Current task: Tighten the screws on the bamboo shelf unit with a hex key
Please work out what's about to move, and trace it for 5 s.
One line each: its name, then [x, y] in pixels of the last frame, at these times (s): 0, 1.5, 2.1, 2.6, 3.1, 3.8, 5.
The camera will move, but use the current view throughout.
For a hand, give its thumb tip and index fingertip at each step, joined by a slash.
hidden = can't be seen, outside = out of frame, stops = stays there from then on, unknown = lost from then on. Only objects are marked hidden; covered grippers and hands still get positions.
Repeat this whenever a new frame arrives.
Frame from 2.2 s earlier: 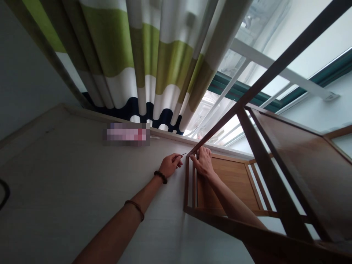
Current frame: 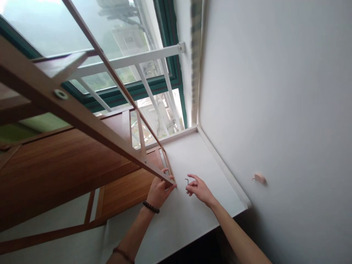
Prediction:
small L-shaped metal hex key: [188, 182] [159, 153] [156, 160] [156, 158] [158, 158] stops
left hand: [175, 183]/[174, 178] [153, 165]/[122, 154] [153, 165]/[123, 156] [153, 165]/[127, 158] [154, 163]/[129, 159] stops
right hand: [187, 185]/[188, 178] [169, 151]/[165, 151] [171, 160]/[162, 159] [167, 159]/[159, 156] [160, 143]/[176, 164] [166, 153]/[167, 168] [169, 152]/[171, 163]

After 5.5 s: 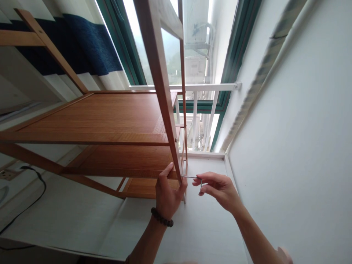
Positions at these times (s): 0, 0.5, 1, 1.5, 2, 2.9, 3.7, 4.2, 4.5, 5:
right hand: [203, 191]/[199, 179] [202, 174]/[197, 174] [205, 181]/[196, 176] [198, 166]/[196, 181] [202, 174]/[198, 165] [200, 181]/[195, 178] [201, 184]/[195, 178] [201, 184]/[193, 181] [197, 176]/[193, 180] [201, 179]/[192, 175]

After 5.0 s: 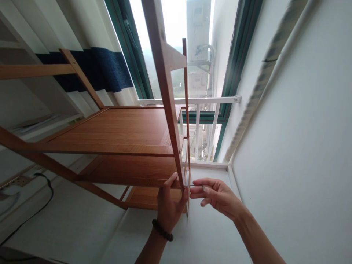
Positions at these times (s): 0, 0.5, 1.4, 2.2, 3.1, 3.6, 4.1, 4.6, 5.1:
small L-shaped metal hex key: [195, 186] [193, 187] [195, 190] [191, 186] [192, 186] [192, 185] [193, 186] [207, 170] [193, 156]
left hand: [184, 189]/[174, 177] [184, 188]/[176, 175] [185, 187]/[175, 175] [185, 188]/[177, 175] [184, 187]/[177, 176] [183, 187]/[176, 175] [184, 188]/[175, 175] [166, 191]/[164, 183] [180, 157]/[171, 138]
right hand: [203, 189]/[194, 186] [202, 178]/[196, 179] [205, 190]/[193, 186] [199, 185]/[192, 181] [201, 175]/[192, 185] [200, 185]/[194, 181] [197, 182]/[194, 196] [220, 172]/[210, 170] [212, 157]/[201, 155]

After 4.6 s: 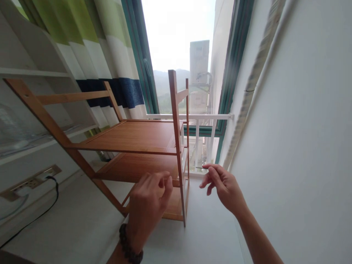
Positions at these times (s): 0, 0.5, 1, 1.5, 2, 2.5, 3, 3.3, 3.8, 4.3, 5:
small L-shaped metal hex key: [201, 168] [191, 155] [187, 152] [187, 152] [192, 155] [191, 153] [191, 154] [190, 154] [188, 154] [192, 154] [191, 152]
left hand: [170, 182]/[169, 177] [182, 157]/[176, 143] [182, 155]/[177, 147] [181, 155]/[177, 147] [181, 156]/[176, 146] [180, 155]/[177, 147] stops
right hand: [211, 169]/[204, 169] [203, 155]/[196, 154] [196, 155]/[190, 152] [194, 151]/[189, 164] [200, 160]/[191, 153] [200, 146]/[194, 148] [197, 152]/[195, 170] [200, 167]/[193, 155] [198, 149]/[193, 156] [197, 157]/[196, 147] [198, 151]/[193, 151]

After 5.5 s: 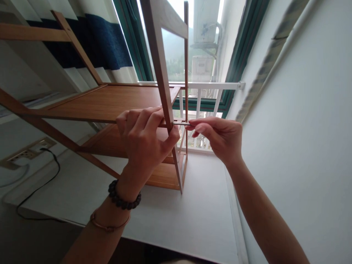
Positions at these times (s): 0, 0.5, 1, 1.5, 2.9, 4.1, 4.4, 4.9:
small L-shaped metal hex key: [183, 124] [186, 124] [183, 125] [187, 123] [185, 124] [213, 121] [183, 150] [101, 183]
left hand: [174, 127]/[168, 121] [175, 128]/[168, 123] [173, 128]/[169, 118] [174, 128]/[169, 117] [173, 127]/[169, 119] [173, 127]/[171, 124] [158, 149]/[159, 129] [94, 194]/[104, 184]
right hand: [195, 125]/[189, 122] [201, 111]/[186, 116] [194, 120]/[191, 139] [195, 139]/[188, 118] [195, 124]/[188, 138] [218, 116]/[226, 138] [189, 148]/[191, 172] [104, 181]/[112, 199]

